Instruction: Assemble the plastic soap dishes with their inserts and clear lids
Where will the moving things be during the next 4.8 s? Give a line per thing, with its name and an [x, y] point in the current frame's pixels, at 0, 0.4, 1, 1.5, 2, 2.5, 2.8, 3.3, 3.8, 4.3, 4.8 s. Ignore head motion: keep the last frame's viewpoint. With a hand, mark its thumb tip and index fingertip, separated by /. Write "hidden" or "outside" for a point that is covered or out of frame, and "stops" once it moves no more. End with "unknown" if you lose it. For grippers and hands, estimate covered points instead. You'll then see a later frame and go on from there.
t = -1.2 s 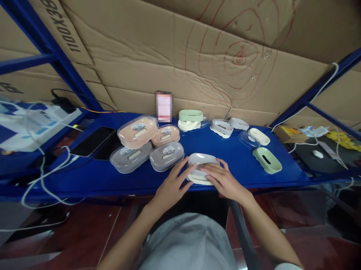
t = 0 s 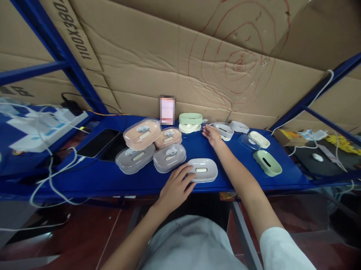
gray slotted soap dish insert: [202, 170] [202, 170] [202, 172] [197, 171] [194, 151] [166, 144] stops
clear soap dish lid: [205, 126] [224, 152] [213, 163] [198, 169] [194, 150] [166, 142] stops
green slotted soap dish insert: [191, 119] [191, 119] [191, 119] [191, 119] [191, 119] [191, 119] [187, 119] [223, 148] [228, 150] [202, 167] [202, 170]
cream soap dish base: [190, 128] [190, 128] [190, 128] [190, 128] [190, 128] [190, 128] [190, 128] [190, 128] [203, 159] [202, 170] [202, 170]
left hand: [194, 183]/[197, 176] [194, 182]/[197, 176] [193, 183]/[194, 170] [193, 182]/[193, 163] [173, 172]/[174, 166] [165, 170]/[163, 164] [187, 186]/[193, 182] [200, 172]/[206, 160] [201, 172]/[207, 170] [197, 182]/[202, 175] [198, 182]/[202, 176]
right hand: [206, 121]/[207, 126] [228, 145]/[228, 145] [216, 173]/[213, 158] [199, 184]/[195, 167] [198, 165]/[193, 148] [178, 147]/[166, 138] [193, 125]/[191, 119] [227, 156]/[225, 154] [233, 160]/[230, 155] [210, 185]/[203, 176] [188, 135]/[184, 127]

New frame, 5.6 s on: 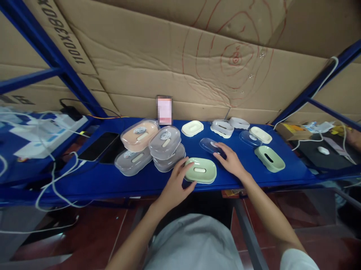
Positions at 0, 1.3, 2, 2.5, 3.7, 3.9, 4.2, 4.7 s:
green slotted soap dish insert: [200, 170] [211, 155] [220, 143] [203, 130] [198, 127] stops
clear soap dish lid: [210, 146] [212, 153] [220, 141] [203, 128] [198, 125] stops
cream soap dish base: [192, 128] [192, 128] [196, 149] [201, 164] [218, 152] stops
gray slotted soap dish insert: [222, 127] [222, 127] [222, 127] [222, 127] [198, 167] [198, 167] [196, 165] [199, 170]
cream soap dish base: [222, 135] [222, 135] [222, 135] [222, 135] [198, 170] [198, 169] [197, 166] [199, 171]
left hand: [193, 180]/[194, 164] [193, 178]/[193, 161] [196, 180]/[198, 163] [196, 184]/[197, 175] [194, 181]/[197, 172] [193, 180]/[197, 172] [192, 180]/[196, 171] [191, 181]/[195, 174]
right hand: [214, 155]/[213, 144] [220, 165]/[213, 154] [208, 163]/[200, 156] [212, 139]/[209, 129] [206, 182]/[198, 174] [205, 180]/[197, 173] [205, 180]/[195, 175] [216, 135]/[217, 125]

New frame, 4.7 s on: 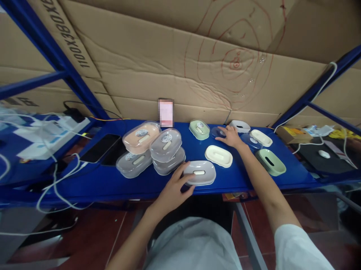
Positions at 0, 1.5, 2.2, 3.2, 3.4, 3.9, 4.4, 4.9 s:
cream soap dish base: [219, 156] [219, 156] [203, 165] [200, 175] [200, 175] [199, 177] [200, 183] [201, 173]
gray slotted soap dish insert: [199, 173] [211, 154] [221, 131] stops
clear soap dish lid: [219, 132] [211, 152] [221, 128] stops
gray slotted soap dish insert: [240, 126] [240, 126] [240, 126] [217, 157] [212, 154] [206, 160] [201, 171] [201, 172]
left hand: [191, 184]/[196, 177] [190, 180]/[193, 169] [195, 186]/[201, 173] [192, 186]/[198, 170] [193, 186]/[196, 167] [193, 184]/[196, 166] [195, 184]/[197, 175] [194, 182]/[198, 175]
right hand: [216, 137]/[217, 128] [208, 163]/[211, 151] [218, 168]/[212, 157] [217, 168]/[215, 157] [218, 172]/[210, 166] [214, 172]/[208, 165] [213, 185]/[202, 179] [238, 145]/[246, 136]

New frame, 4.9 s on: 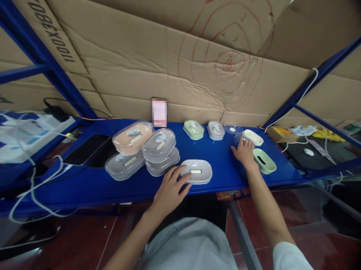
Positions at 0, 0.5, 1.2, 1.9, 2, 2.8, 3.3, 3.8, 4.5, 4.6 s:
gray slotted soap dish insert: [196, 171] [196, 170] [195, 170] [199, 163] [198, 163] [198, 163] [197, 162] [203, 158] [230, 143] [230, 143]
clear soap dish lid: [241, 140] [214, 153] [196, 167] [199, 161] [199, 161] [198, 160] [198, 160] [203, 156] [231, 140] [231, 140]
left hand: [189, 182]/[192, 174] [188, 181]/[192, 168] [188, 181]/[189, 167] [187, 181]/[191, 165] [188, 181]/[191, 164] [186, 180]/[190, 166] [186, 179]/[189, 165] [186, 180]/[189, 164] [186, 181]/[191, 170] [188, 180]/[191, 166]
right hand: [232, 144]/[239, 136] [219, 160]/[220, 151] [201, 183]/[198, 169] [207, 171]/[200, 160] [207, 171]/[200, 159] [203, 173]/[198, 160] [205, 171]/[198, 160] [208, 167]/[203, 157] [229, 129]/[231, 125] [232, 124]/[232, 125]

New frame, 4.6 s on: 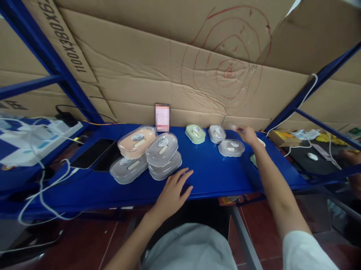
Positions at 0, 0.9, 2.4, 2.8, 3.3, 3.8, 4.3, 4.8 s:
green slotted soap dish insert: [254, 160] [254, 160] [246, 169] [240, 166] [243, 169] [223, 162] [200, 167] [210, 166]
cream soap dish base: [261, 143] hidden [200, 165] [200, 165] [200, 165] [200, 165] hidden hidden
clear soap dish lid: [236, 129] [199, 177] [196, 185] [195, 185] [195, 186] [194, 184] [185, 183] [206, 164]
left hand: [189, 186]/[193, 171] [193, 190]/[197, 173] [190, 196]/[190, 183] [189, 196]/[190, 183] [189, 196]/[190, 183] [188, 197]/[187, 182] [178, 194]/[175, 180] [207, 175]/[202, 164]

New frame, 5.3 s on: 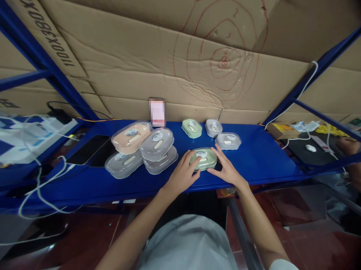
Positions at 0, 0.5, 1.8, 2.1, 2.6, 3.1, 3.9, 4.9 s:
left hand: [197, 168]/[202, 158] [203, 166]/[201, 153] [202, 166]/[197, 146] [203, 165]/[199, 146] [207, 168]/[202, 151] [208, 167]/[204, 149] [209, 167]/[205, 149] [209, 171]/[206, 153]

